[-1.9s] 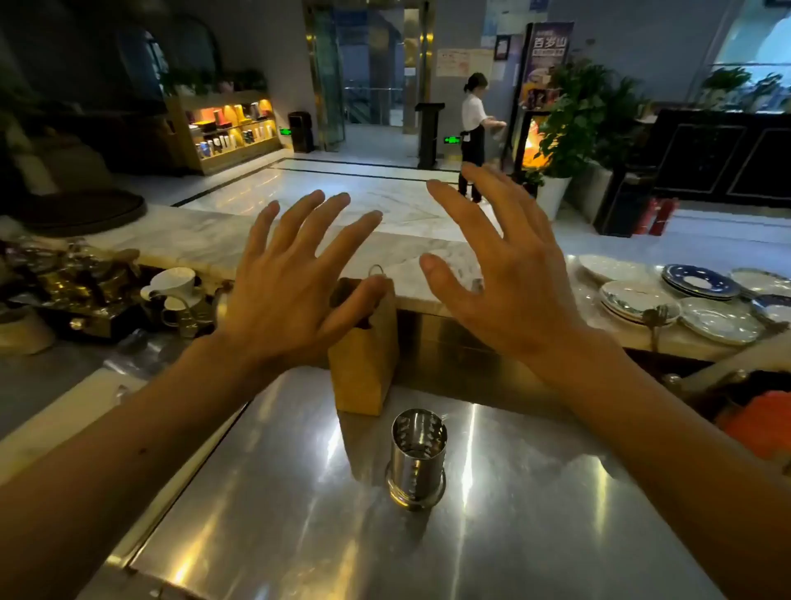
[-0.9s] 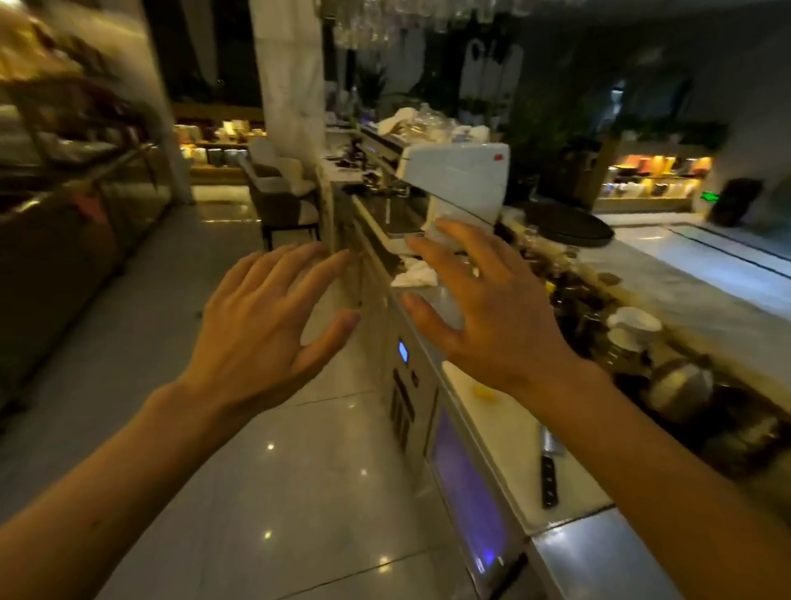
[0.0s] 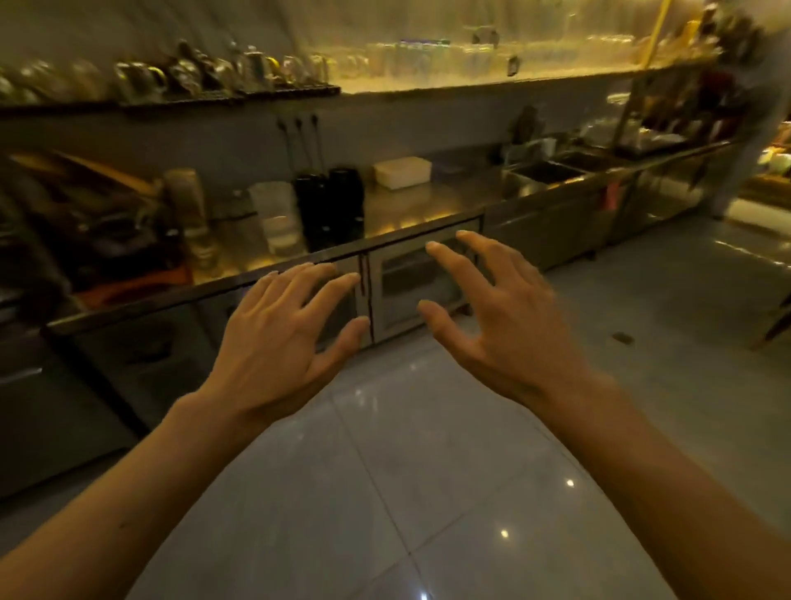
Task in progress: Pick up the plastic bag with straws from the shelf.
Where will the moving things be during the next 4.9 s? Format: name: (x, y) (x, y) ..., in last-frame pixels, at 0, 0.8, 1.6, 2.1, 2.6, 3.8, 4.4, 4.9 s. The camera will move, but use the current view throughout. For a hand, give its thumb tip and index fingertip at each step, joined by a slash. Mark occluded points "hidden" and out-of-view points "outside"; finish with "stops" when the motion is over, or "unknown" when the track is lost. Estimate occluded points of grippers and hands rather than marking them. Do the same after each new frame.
left hand: (352, 313)/(342, 275) (22, 218)/(4, 209) outside outside outside outside outside outside
right hand: (415, 300)/(425, 240) (75, 202)/(68, 167) outside outside outside outside outside outside

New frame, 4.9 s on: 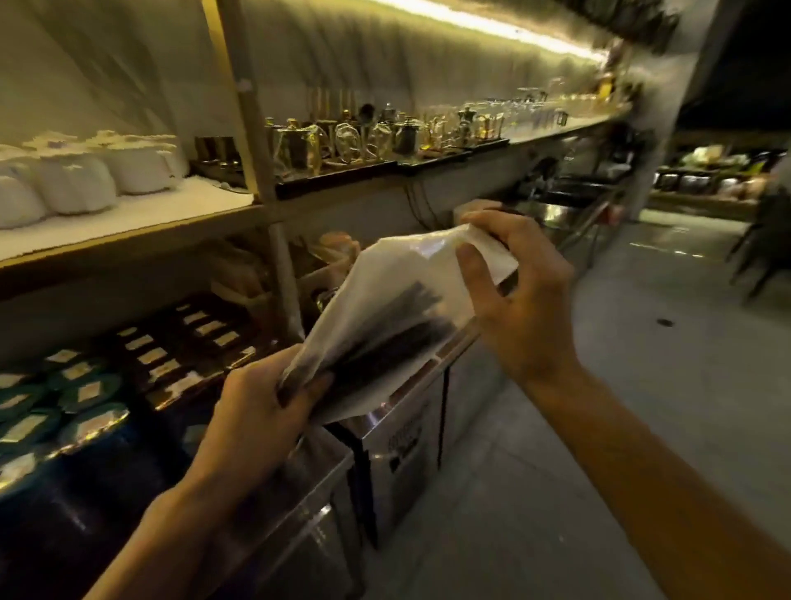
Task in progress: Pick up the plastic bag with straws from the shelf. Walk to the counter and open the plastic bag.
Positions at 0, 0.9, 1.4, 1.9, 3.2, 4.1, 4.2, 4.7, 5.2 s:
clear plastic zip bag of black straws: (393, 322) (695, 369) outside outside hidden hidden hidden hidden hidden
left hand: (326, 377)/(330, 390) (640, 390)/(659, 384) (790, 407)/outside outside unknown
right hand: (470, 240)/(475, 216) outside outside outside unknown

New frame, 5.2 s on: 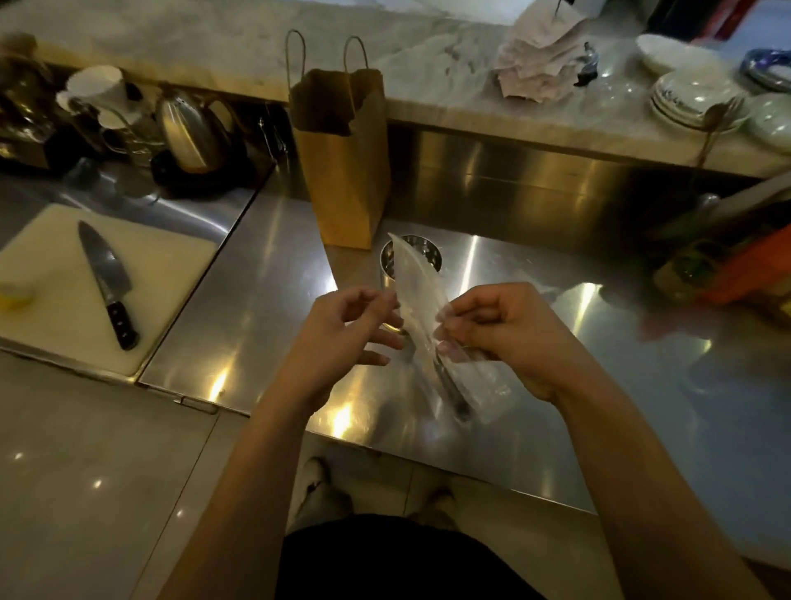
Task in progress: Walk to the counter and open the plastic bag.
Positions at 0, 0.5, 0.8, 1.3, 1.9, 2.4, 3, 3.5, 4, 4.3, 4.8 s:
clear plastic zip bag of black straws: (439, 340) (501, 373) (495, 349) (459, 324) (486, 307) (512, 313) (512, 316) (511, 310) (513, 311) (513, 319) (516, 329)
left hand: (391, 293)/(397, 305) (494, 320)/(489, 322) (498, 315)/(503, 311) (463, 296)/(473, 289) (490, 278)/(491, 277) (507, 284)/(506, 285) (517, 291)/(517, 295) (494, 287)/(484, 282) (492, 289)/(494, 266) (469, 289)/(483, 276) (522, 283)/(511, 279)
right hand: (449, 329)/(439, 317) (498, 349)/(498, 337) (489, 335)/(495, 327) (468, 308)/(467, 311) (498, 285)/(488, 288) (525, 287)/(514, 282) (524, 280)/(518, 279) (548, 275)/(545, 274) (546, 295)/(543, 279) (578, 293)/(564, 281) (531, 282)/(540, 290)

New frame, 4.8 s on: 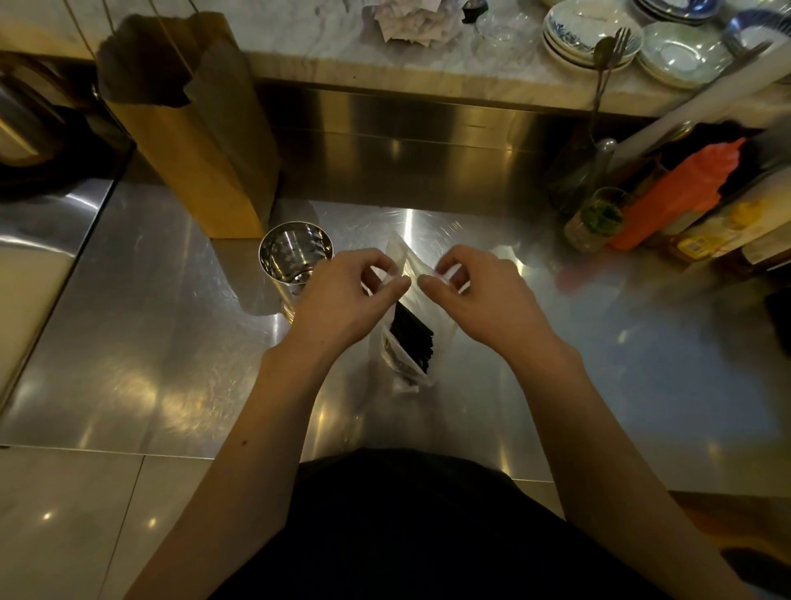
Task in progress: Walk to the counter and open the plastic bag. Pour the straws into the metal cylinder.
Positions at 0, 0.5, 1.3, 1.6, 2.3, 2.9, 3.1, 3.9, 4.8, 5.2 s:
clear plastic zip bag of black straws: (410, 324) (410, 319) (422, 305) (414, 294) (408, 261) (387, 249) (391, 244) (369, 239) (384, 239) (414, 239)
left hand: (409, 273)/(400, 268) (355, 268)/(366, 257) (355, 294)/(371, 259) (386, 301)/(372, 235) (404, 335)/(367, 262) (388, 318)/(379, 292) (393, 312)/(387, 288) (376, 289)/(380, 269) (395, 277)/(395, 269) (404, 258)/(411, 259)
right hand: (418, 270)/(433, 276) (468, 250)/(459, 249) (496, 261)/(488, 246) (440, 278)/(472, 231) (497, 206)/(469, 196) (493, 240)/(479, 236) (480, 254)/(472, 251) (456, 235)/(438, 235) (481, 242)/(477, 217) (460, 322)/(464, 283)

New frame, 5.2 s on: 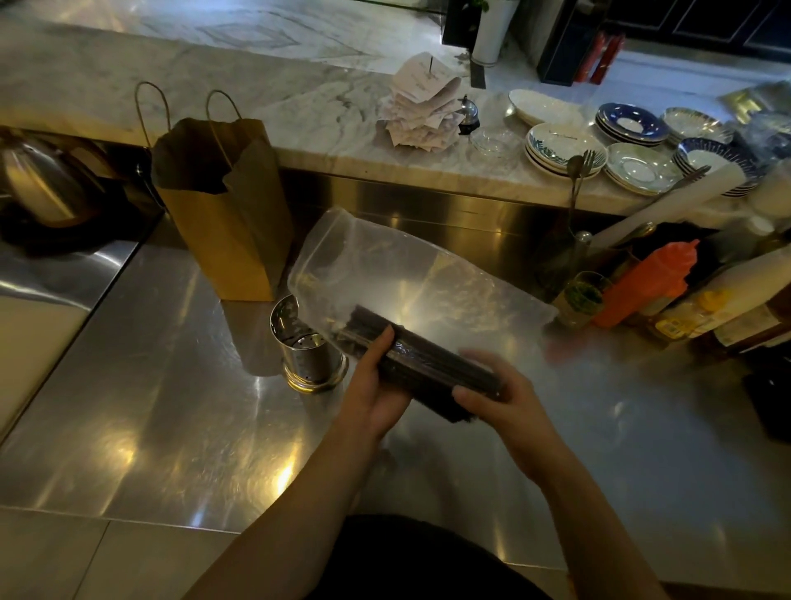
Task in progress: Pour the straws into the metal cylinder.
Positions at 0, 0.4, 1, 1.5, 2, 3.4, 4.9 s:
clear plastic zip bag of black straws: (414, 315) (437, 310) (425, 310) (411, 297) (392, 292) (374, 290) (363, 289)
left hand: (405, 332)/(411, 333) (386, 337)/(393, 327) (365, 343)/(374, 330) (370, 336)/(381, 326) (361, 334)/(373, 326) (352, 332)/(365, 322) (346, 333)/(357, 324)
right hand: (455, 394)/(459, 358) (471, 375)/(473, 347) (477, 360)/(474, 330) (469, 339)/(463, 313) (450, 332)/(445, 302) (438, 323)/(436, 303) (426, 311)/(425, 296)

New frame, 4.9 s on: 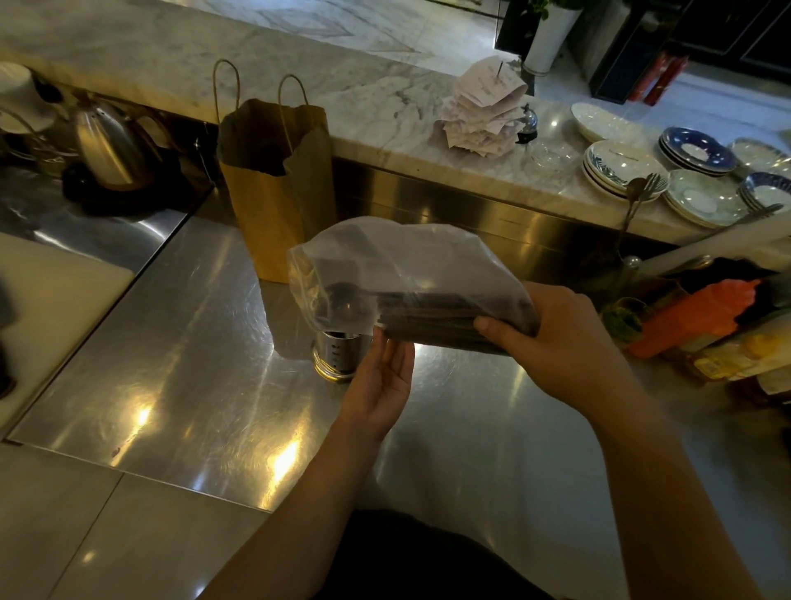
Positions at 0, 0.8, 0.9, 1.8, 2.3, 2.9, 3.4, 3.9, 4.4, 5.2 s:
clear plastic zip bag of black straws: (414, 287) (418, 289) (415, 292) (417, 283) (413, 277) (415, 272) (414, 273) (416, 268) (417, 264) (386, 239)
left hand: (387, 328)/(401, 321) (392, 328)/(405, 320) (391, 328)/(404, 320) (390, 326)/(404, 320) (388, 324)/(402, 317) (387, 324)/(400, 318) (386, 325)/(401, 320) (393, 323)/(408, 314) (396, 322)/(411, 314) (352, 342)/(327, 296)
right hand: (481, 317)/(479, 303) (486, 314)/(485, 297) (486, 316)/(485, 304) (485, 303)/(484, 291) (486, 295)/(487, 288) (479, 299)/(487, 269) (490, 309)/(488, 286) (493, 299)/(495, 277) (497, 294)/(498, 275) (467, 243)/(468, 239)

